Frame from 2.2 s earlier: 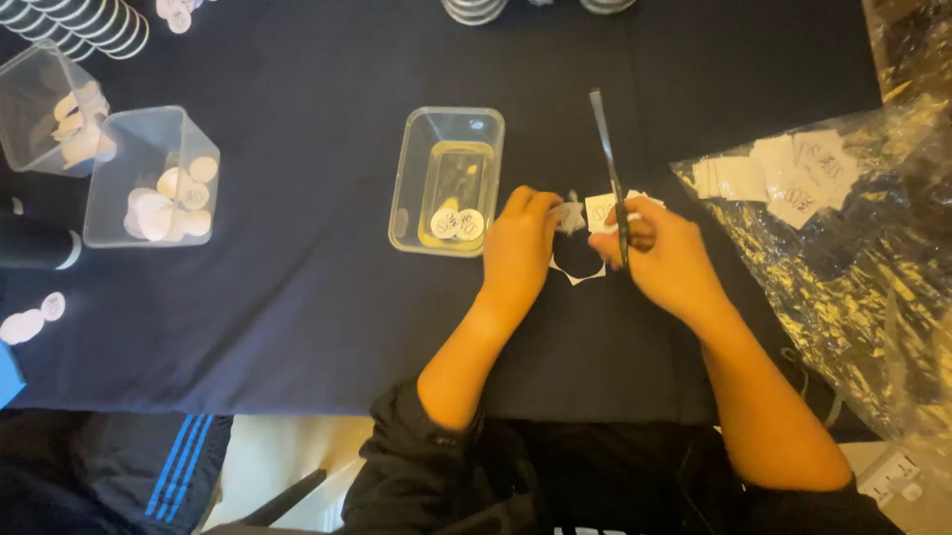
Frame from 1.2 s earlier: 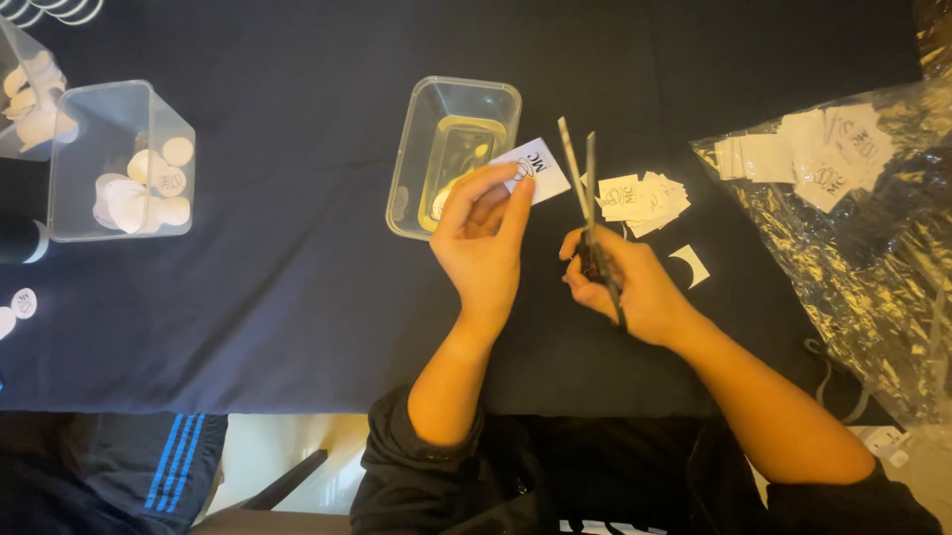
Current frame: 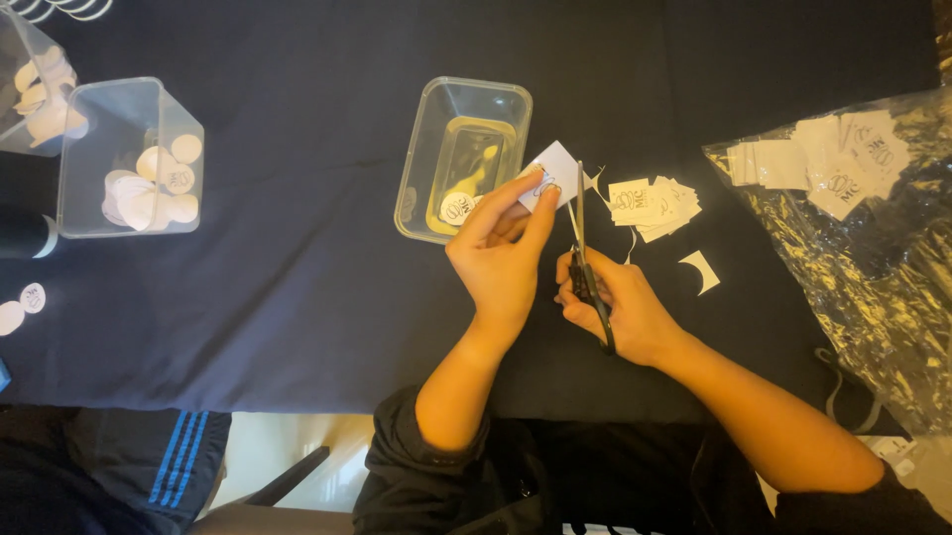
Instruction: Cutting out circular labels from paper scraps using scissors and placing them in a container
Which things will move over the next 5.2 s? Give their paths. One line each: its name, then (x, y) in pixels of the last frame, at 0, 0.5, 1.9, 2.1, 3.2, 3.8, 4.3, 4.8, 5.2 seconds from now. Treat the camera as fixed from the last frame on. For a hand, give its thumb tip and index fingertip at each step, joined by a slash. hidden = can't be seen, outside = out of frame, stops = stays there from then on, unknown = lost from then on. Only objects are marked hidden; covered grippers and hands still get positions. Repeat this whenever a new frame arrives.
black-handled scissors: (582, 253) (590, 247) (595, 243) (594, 243) (604, 239) (603, 236) stops
white paper label with MC logo: (549, 178) (568, 199) stops
left hand: (550, 195)/(531, 176) (580, 212)/(558, 208) (578, 215)/(564, 211) (576, 215)/(561, 213) (581, 215)/(567, 198) stops
right hand: (552, 302)/(560, 288) (553, 295)/(570, 287) (558, 282)/(573, 285) (560, 280)/(573, 285) (570, 273)/(573, 271) (576, 270)/(577, 270) (582, 273)/(583, 271) (588, 271)/(590, 273) (588, 273)/(591, 273)

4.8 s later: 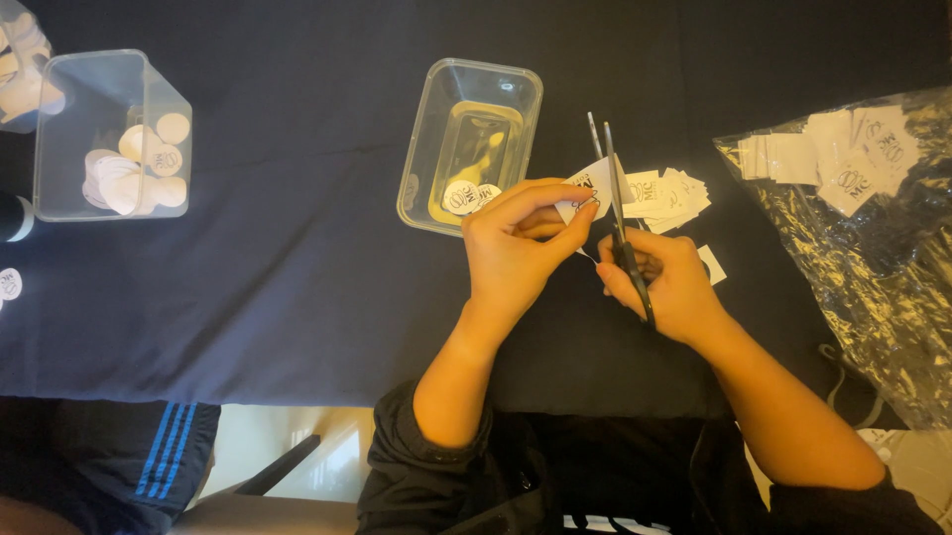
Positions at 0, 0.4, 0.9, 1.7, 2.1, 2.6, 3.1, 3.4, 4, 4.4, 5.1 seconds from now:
left hand: (592, 208)/(583, 188) (590, 206)/(581, 182) (593, 207)/(585, 182) (592, 208)/(587, 184) (591, 210)/(586, 187) (593, 200)/(559, 158) (601, 206)/(570, 159) (602, 205)/(568, 158) (599, 200)/(570, 159) (602, 199)/(572, 153) (608, 208)/(579, 160)

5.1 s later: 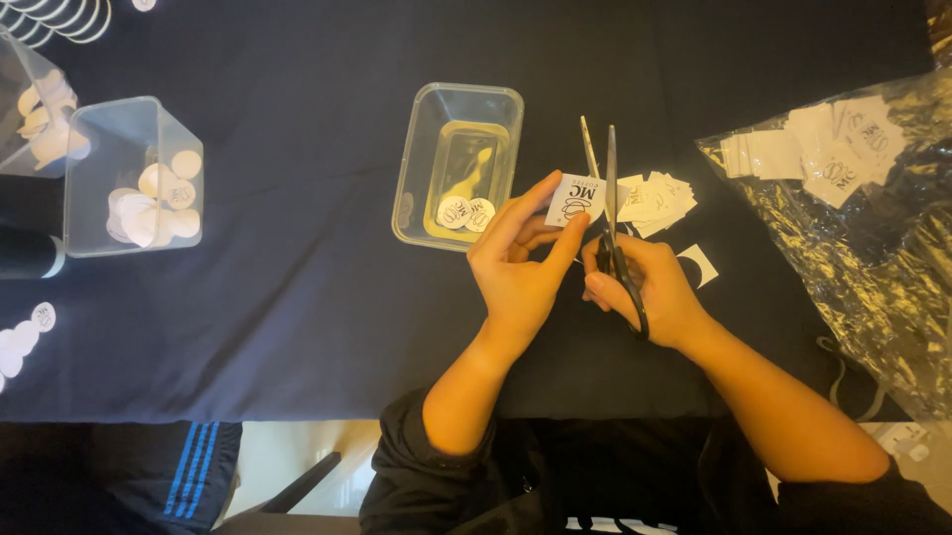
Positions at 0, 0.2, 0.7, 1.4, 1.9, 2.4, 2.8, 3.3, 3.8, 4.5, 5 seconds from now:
left hand: (584, 216)/(552, 173) (586, 218)/(554, 174) (583, 217)/(551, 172) (577, 212)/(546, 168) (577, 216)/(550, 170) (579, 219)/(554, 172) (577, 219)/(553, 172) (572, 215)/(550, 169) stops
right hand: (580, 273)/(581, 272) (582, 272)/(585, 274) (585, 271)/(584, 270) (584, 270)/(586, 273) (585, 271)/(583, 270) (588, 271)/(588, 271) (593, 270)/(592, 270) (595, 271)/(597, 268) (600, 269)/(599, 266) (606, 274)/(608, 272) (605, 271)/(609, 267)

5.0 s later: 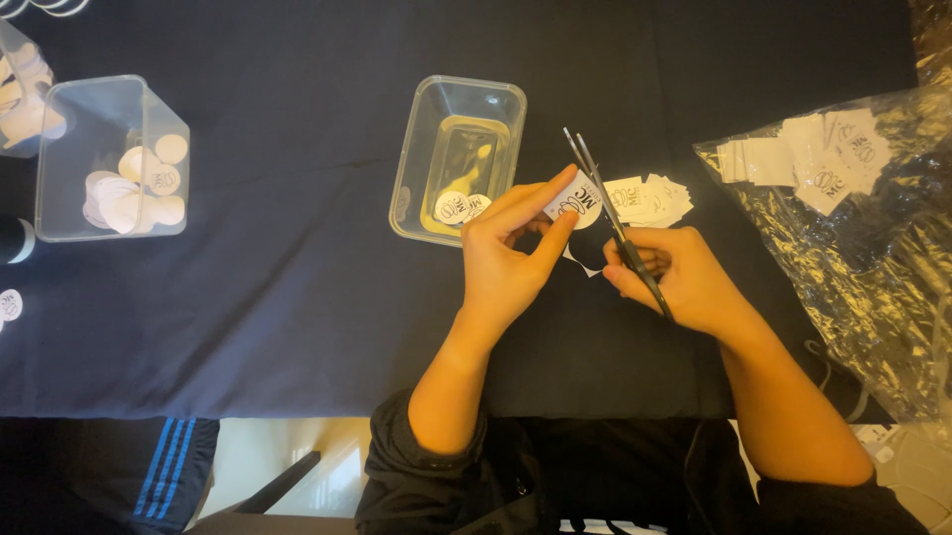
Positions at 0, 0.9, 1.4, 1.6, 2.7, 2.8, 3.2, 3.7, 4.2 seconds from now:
black-handled scissors: (619, 232) (611, 222) (602, 232) (604, 234) (597, 249) (596, 252) (594, 265) (589, 264) (585, 260)
white paper label with MC logo: (573, 201) (570, 186) (563, 187) (568, 189) (539, 215) (529, 224) (506, 249) (528, 229) (540, 219)
left hand: (572, 215)/(566, 168) (564, 198)/(537, 168) (563, 206)/(529, 164) (569, 206)/(535, 164) (539, 220)/(520, 198) (528, 223)/(510, 207) (515, 235)/(500, 235) (541, 222)/(537, 208) (540, 216)/(539, 199)
right hand: (604, 269)/(607, 266) (593, 267)/(593, 268) (574, 275)/(573, 277) (573, 275)/(572, 274) (577, 289)/(581, 298) (578, 294)/(581, 302) (577, 313)/(576, 319) (571, 308)/(574, 312) (558, 301)/(566, 306)

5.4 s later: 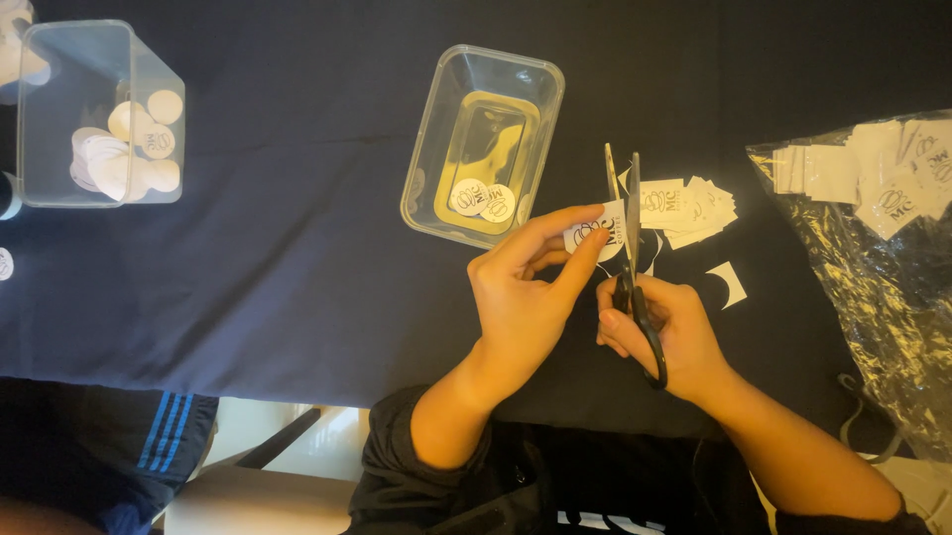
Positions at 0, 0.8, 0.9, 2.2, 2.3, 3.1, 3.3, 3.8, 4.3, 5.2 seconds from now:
left hand: (600, 234)/(592, 209) (592, 229)/(590, 202) (592, 228)/(590, 202) (595, 228)/(572, 186) (593, 226)/(574, 186) (603, 236)/(589, 209) (604, 236)/(589, 206) (603, 239)/(592, 207) (601, 232)/(579, 190) (606, 239)/(588, 194)
right hand: (594, 311)/(590, 316) (600, 311)/(598, 313) (601, 311)/(598, 313) (609, 303)/(608, 307) (610, 304)/(607, 308) (605, 299)/(606, 303) (607, 296)/(610, 300) (619, 303)/(619, 302) (611, 308)/(610, 312) (611, 302)/(613, 304)

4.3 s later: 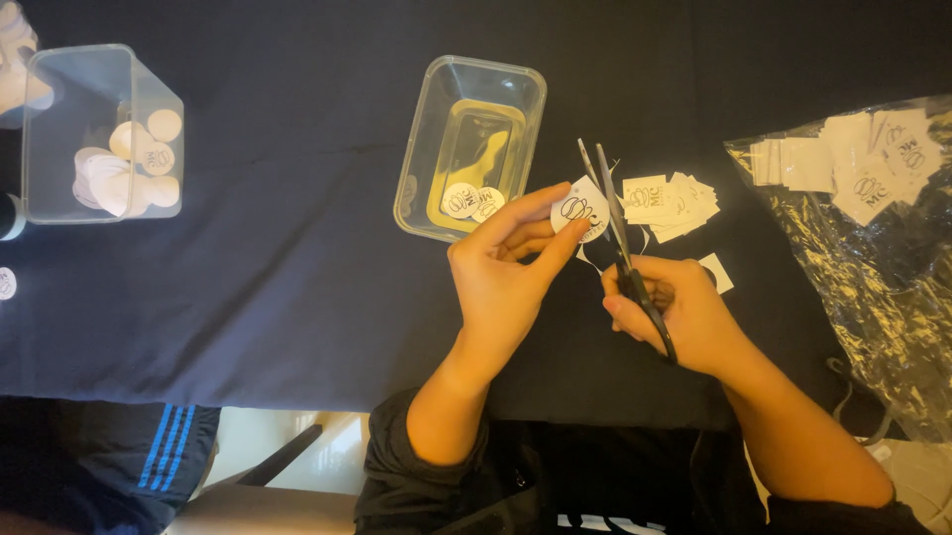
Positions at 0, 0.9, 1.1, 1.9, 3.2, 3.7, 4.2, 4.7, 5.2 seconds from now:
left hand: (585, 224)/(562, 184) (590, 229)/(571, 187) (589, 231)/(570, 188) (584, 219)/(562, 183) (572, 209)/(558, 178) (589, 219)/(570, 191) stops

